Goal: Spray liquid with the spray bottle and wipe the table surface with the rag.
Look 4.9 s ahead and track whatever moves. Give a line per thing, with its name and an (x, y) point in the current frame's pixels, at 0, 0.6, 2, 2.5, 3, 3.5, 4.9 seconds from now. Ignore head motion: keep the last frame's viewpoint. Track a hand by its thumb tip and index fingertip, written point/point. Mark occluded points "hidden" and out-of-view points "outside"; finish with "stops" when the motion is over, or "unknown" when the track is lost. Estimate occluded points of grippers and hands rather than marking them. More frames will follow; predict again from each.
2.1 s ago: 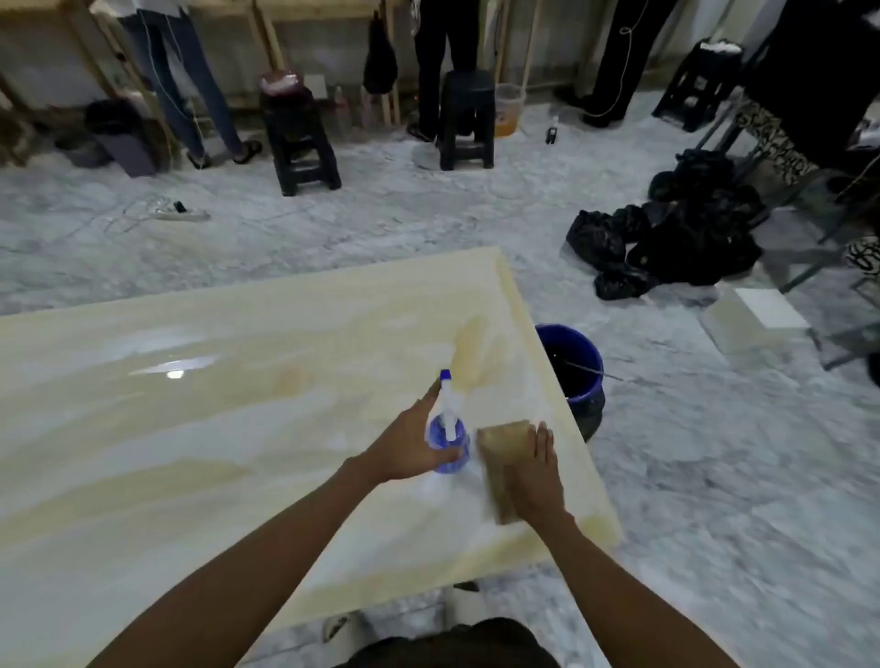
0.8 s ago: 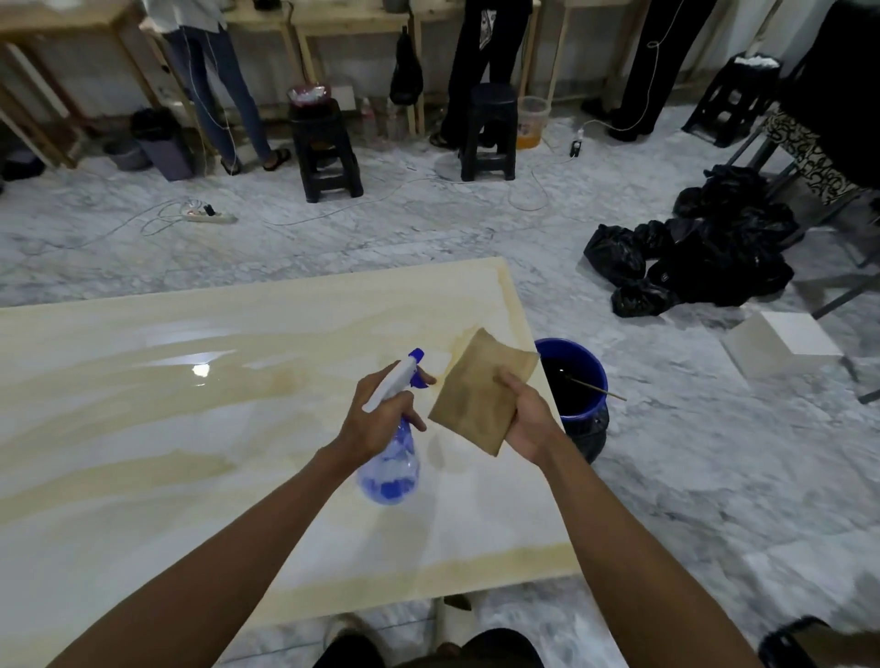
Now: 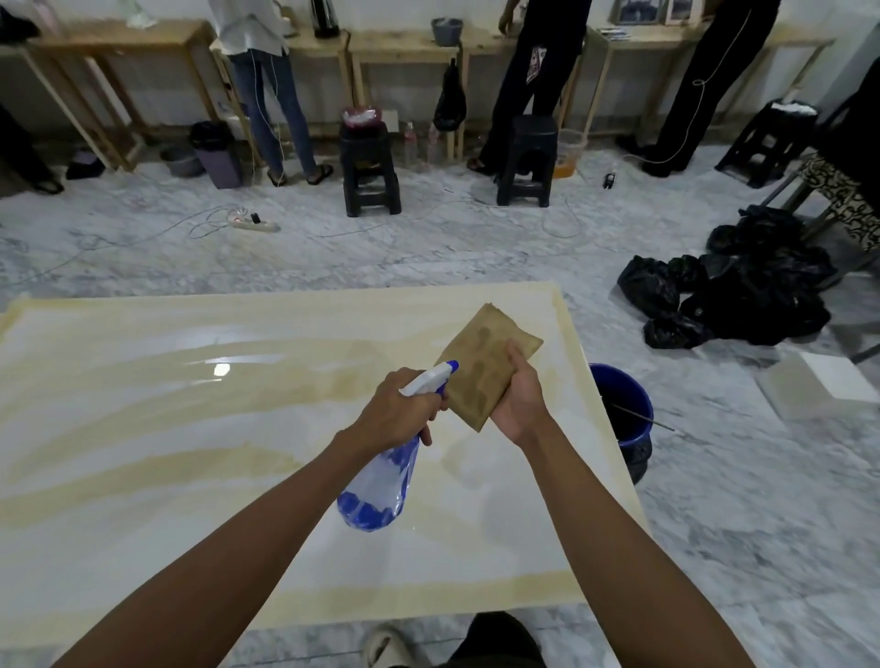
blue spray bottle with white trigger head: (388, 455) (501, 430) (492, 461) (441, 408) (381, 512) (362, 416) (309, 564)
folded tan rag: (485, 365) (553, 388) (548, 423) (483, 322) (495, 513) (453, 317) (440, 495)
left hand: (431, 403)/(439, 412) (519, 361)/(522, 383) (488, 397)/(502, 407) (437, 369)/(449, 363) (408, 451)/(413, 464) (378, 362)/(388, 370) (345, 476)/(351, 500)
right hand: (510, 343)/(476, 348) (560, 359)/(546, 371) (546, 406)/(537, 405) (467, 338)/(464, 321) (477, 545)/(469, 504) (458, 319)/(452, 312) (429, 476)/(426, 471)

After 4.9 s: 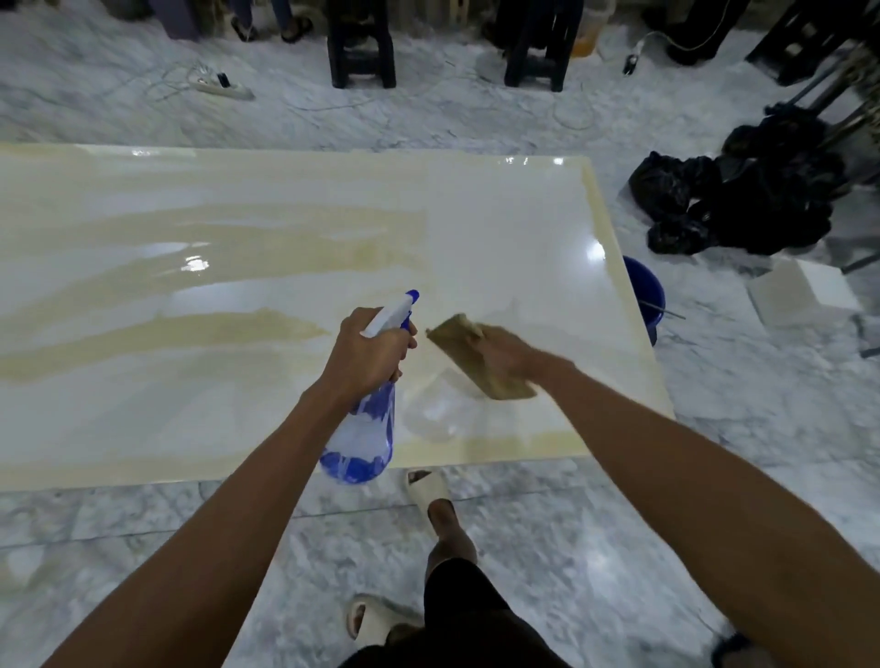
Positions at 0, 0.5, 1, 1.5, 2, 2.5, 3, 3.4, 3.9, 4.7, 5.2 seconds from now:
blue spray bottle with white trigger head: (367, 402) (351, 250) (331, 359) (286, 506) (206, 519) (145, 536) (228, 334) (246, 220) (227, 284) (150, 380) (172, 224)
folded tan rag: (478, 357) (423, 176) (427, 292) (403, 401) (353, 364) (313, 343) (353, 265) (395, 159) (383, 222) (346, 332) (339, 178)
left hand: (399, 320)/(407, 345) (360, 204)/(376, 205) (346, 309)/(363, 308) (327, 426)/(337, 439) (256, 430)/(258, 450) (208, 442)/(215, 445) (266, 254)/(269, 277) (270, 167)/(280, 181) (252, 231)/(262, 241) (192, 294)/(202, 320) (184, 180)/(199, 183)
right hand: (472, 335)/(465, 334) (411, 185)/(406, 171) (405, 314)/(406, 287) (404, 389)/(390, 407) (385, 339)/(346, 333) (353, 313)/(306, 310) (368, 220)/(350, 242) (372, 162)/(377, 155) (358, 236)/(361, 217) (342, 300)/(344, 312) (315, 189)/(325, 175)

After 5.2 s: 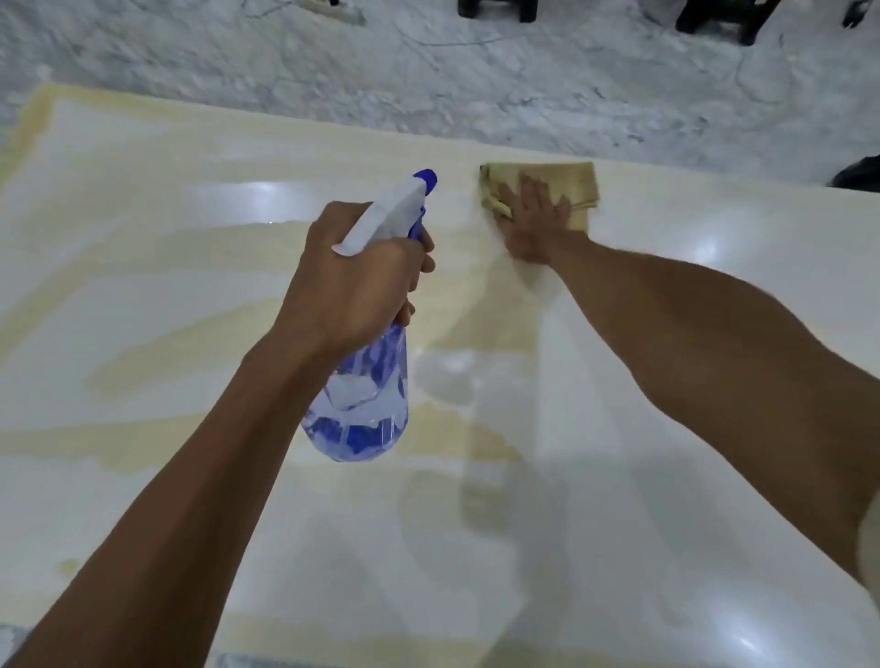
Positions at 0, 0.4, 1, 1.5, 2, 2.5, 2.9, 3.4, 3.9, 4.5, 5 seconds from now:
blue spray bottle with white trigger head: (367, 337) (339, 469) outside (210, 343) (174, 483) outside outside (78, 270) outside outside outside
folded tan rag: (538, 196) (519, 328) (454, 562) (483, 147) (445, 326) (366, 599) (431, 323) (410, 185) (363, 333) (184, 593) (344, 150)
left hand: (395, 258)/(418, 265) (376, 381)/(403, 382) outside (241, 249)/(270, 260) (213, 390)/(248, 392) outside (21, 342)/(78, 382) (115, 185)/(159, 205) outside/(29, 405) outside outside
right hand: (502, 209)/(513, 184) (475, 355)/(484, 315) (459, 573)/(453, 549) (457, 154)/(461, 134) (403, 363)/(413, 322) (325, 644)/(341, 579) (458, 275)/(431, 289) (359, 212)/(371, 183) (309, 355)/(330, 329) (200, 555)/(202, 545) (344, 97)/(349, 132)

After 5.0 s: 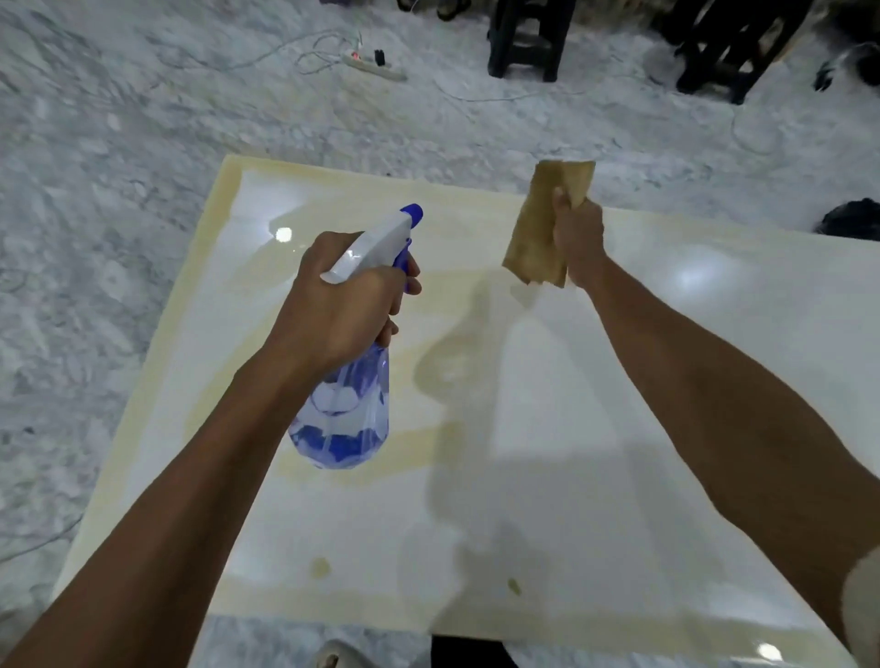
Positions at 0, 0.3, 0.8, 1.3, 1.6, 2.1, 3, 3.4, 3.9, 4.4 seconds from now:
blue spray bottle with white trigger head: (349, 358) (346, 337) (317, 481) outside (202, 480) (219, 344) outside outside (94, 311) outside
folded tan rag: (546, 223) (508, 241) (487, 405) (445, 535) (488, 303) (446, 254) (334, 552) (398, 306) (386, 244) (308, 495)
left hand: (387, 284)/(406, 300) (372, 284)/(391, 290) (352, 418)/(377, 417) (261, 630)/(300, 613) (255, 374)/(281, 394) (252, 285)/(274, 287) outside/(70, 599) (48, 349)/(102, 366) (124, 258)/(144, 264) (45, 485)/(62, 500)
right hand: (558, 188)/(549, 210) (472, 259)/(476, 234) (449, 433)/(451, 397) (449, 511)/(445, 527) (491, 268)/(486, 289) (409, 269)/(419, 244) (323, 559)/(348, 540) (396, 271)/(398, 286) (345, 263)/(359, 234) (253, 526)/(274, 473)

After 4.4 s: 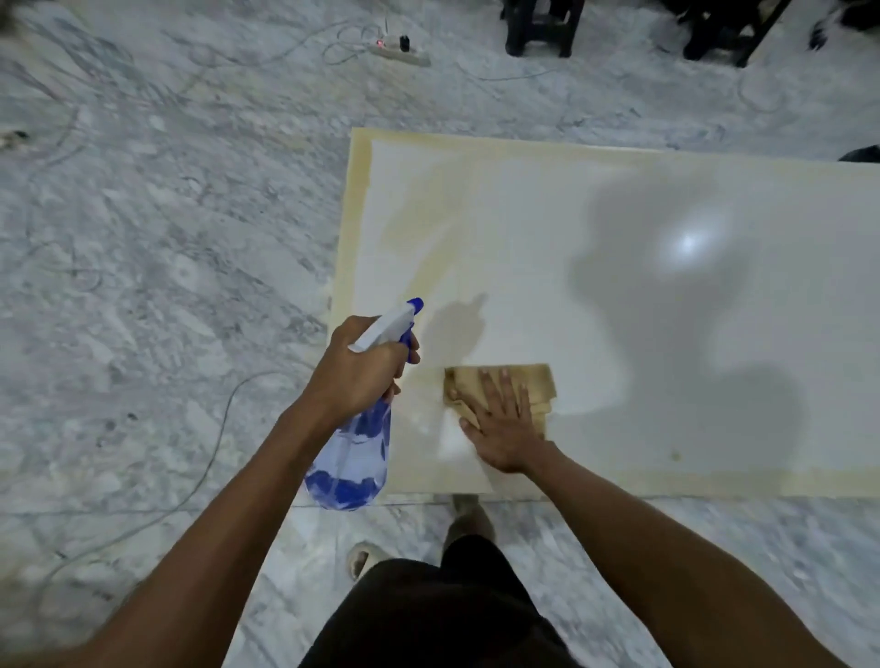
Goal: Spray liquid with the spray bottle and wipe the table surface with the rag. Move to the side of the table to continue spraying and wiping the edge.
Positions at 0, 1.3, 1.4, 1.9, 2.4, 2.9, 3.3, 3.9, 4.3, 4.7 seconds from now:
blue spray bottle with white trigger head: (357, 419) (343, 353) (346, 316) (329, 229) (340, 261) (300, 393) (285, 387) (271, 261) (253, 296) (236, 366)
folded tan rag: (500, 395) (443, 259) (460, 245) (467, 180) (466, 203) (460, 368) (469, 322) (421, 177) (420, 191) (411, 273)
left hand: (395, 352)/(405, 364) (387, 260)/(375, 291) (390, 223)/(380, 260) (349, 176)/(357, 180) (354, 210)/(369, 212) (337, 320)/(352, 326) (323, 303)/(335, 320) (295, 210)/(310, 214) (277, 233)/(296, 240) (256, 309)/(282, 301)
right hand: (463, 421)/(461, 384) (481, 222)/(435, 230) (488, 200)/(453, 222) (437, 195)/(437, 176) (438, 229)/(435, 204) (425, 409)/(424, 380) (476, 290)/(472, 310) (392, 192)/(395, 168) (400, 206)/(396, 185) (386, 290)/(382, 268)

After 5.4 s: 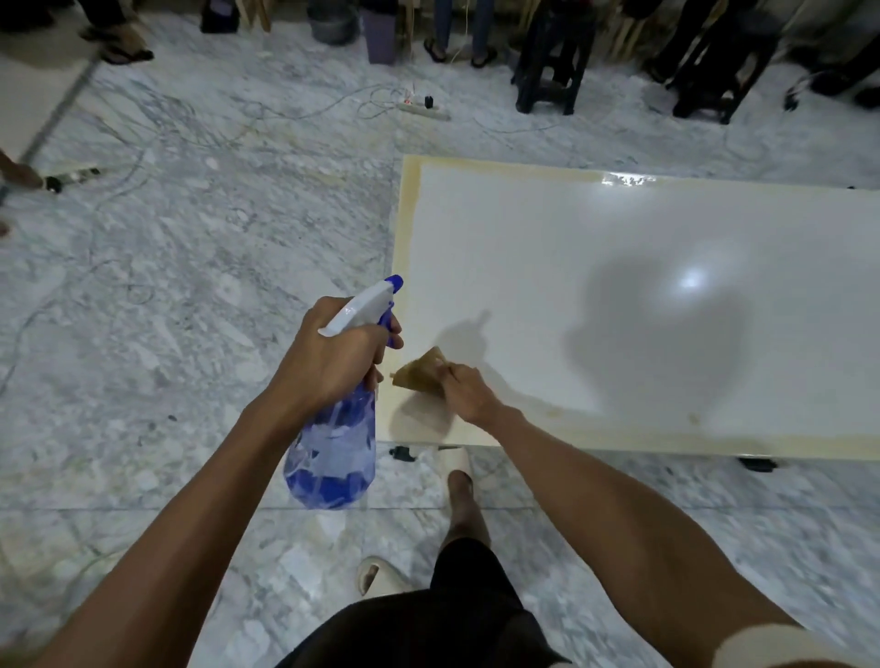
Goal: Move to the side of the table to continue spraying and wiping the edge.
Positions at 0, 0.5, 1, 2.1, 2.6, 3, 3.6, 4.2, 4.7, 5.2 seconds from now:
blue spray bottle with white trigger head: (340, 409) (278, 431) (240, 423) (299, 202) (313, 187) (324, 207) (316, 336) (252, 474) (183, 621) (68, 648)
folded tan rag: (425, 375) (414, 292) (351, 242) (437, 126) (427, 164) (421, 179) (413, 265) (406, 371) (359, 486) (318, 452)
left hand: (368, 341)/(390, 342) (321, 346)/(336, 350) (286, 312)/(298, 332) (327, 163)/(332, 173) (339, 164)/(345, 168) (351, 178)/(357, 185) (340, 297)/(355, 298) (288, 421)/(306, 425) (230, 551)/(255, 547) (122, 562)/(164, 548)
right hand: (443, 359)/(433, 379) (451, 259)/(413, 267) (394, 199)/(344, 215) (432, 110)/(429, 130) (405, 175)/(414, 156) (398, 196)/(408, 181) (387, 288)/(396, 265) (371, 397)/(385, 364) (338, 493)/(364, 484) (350, 421)/(319, 411)

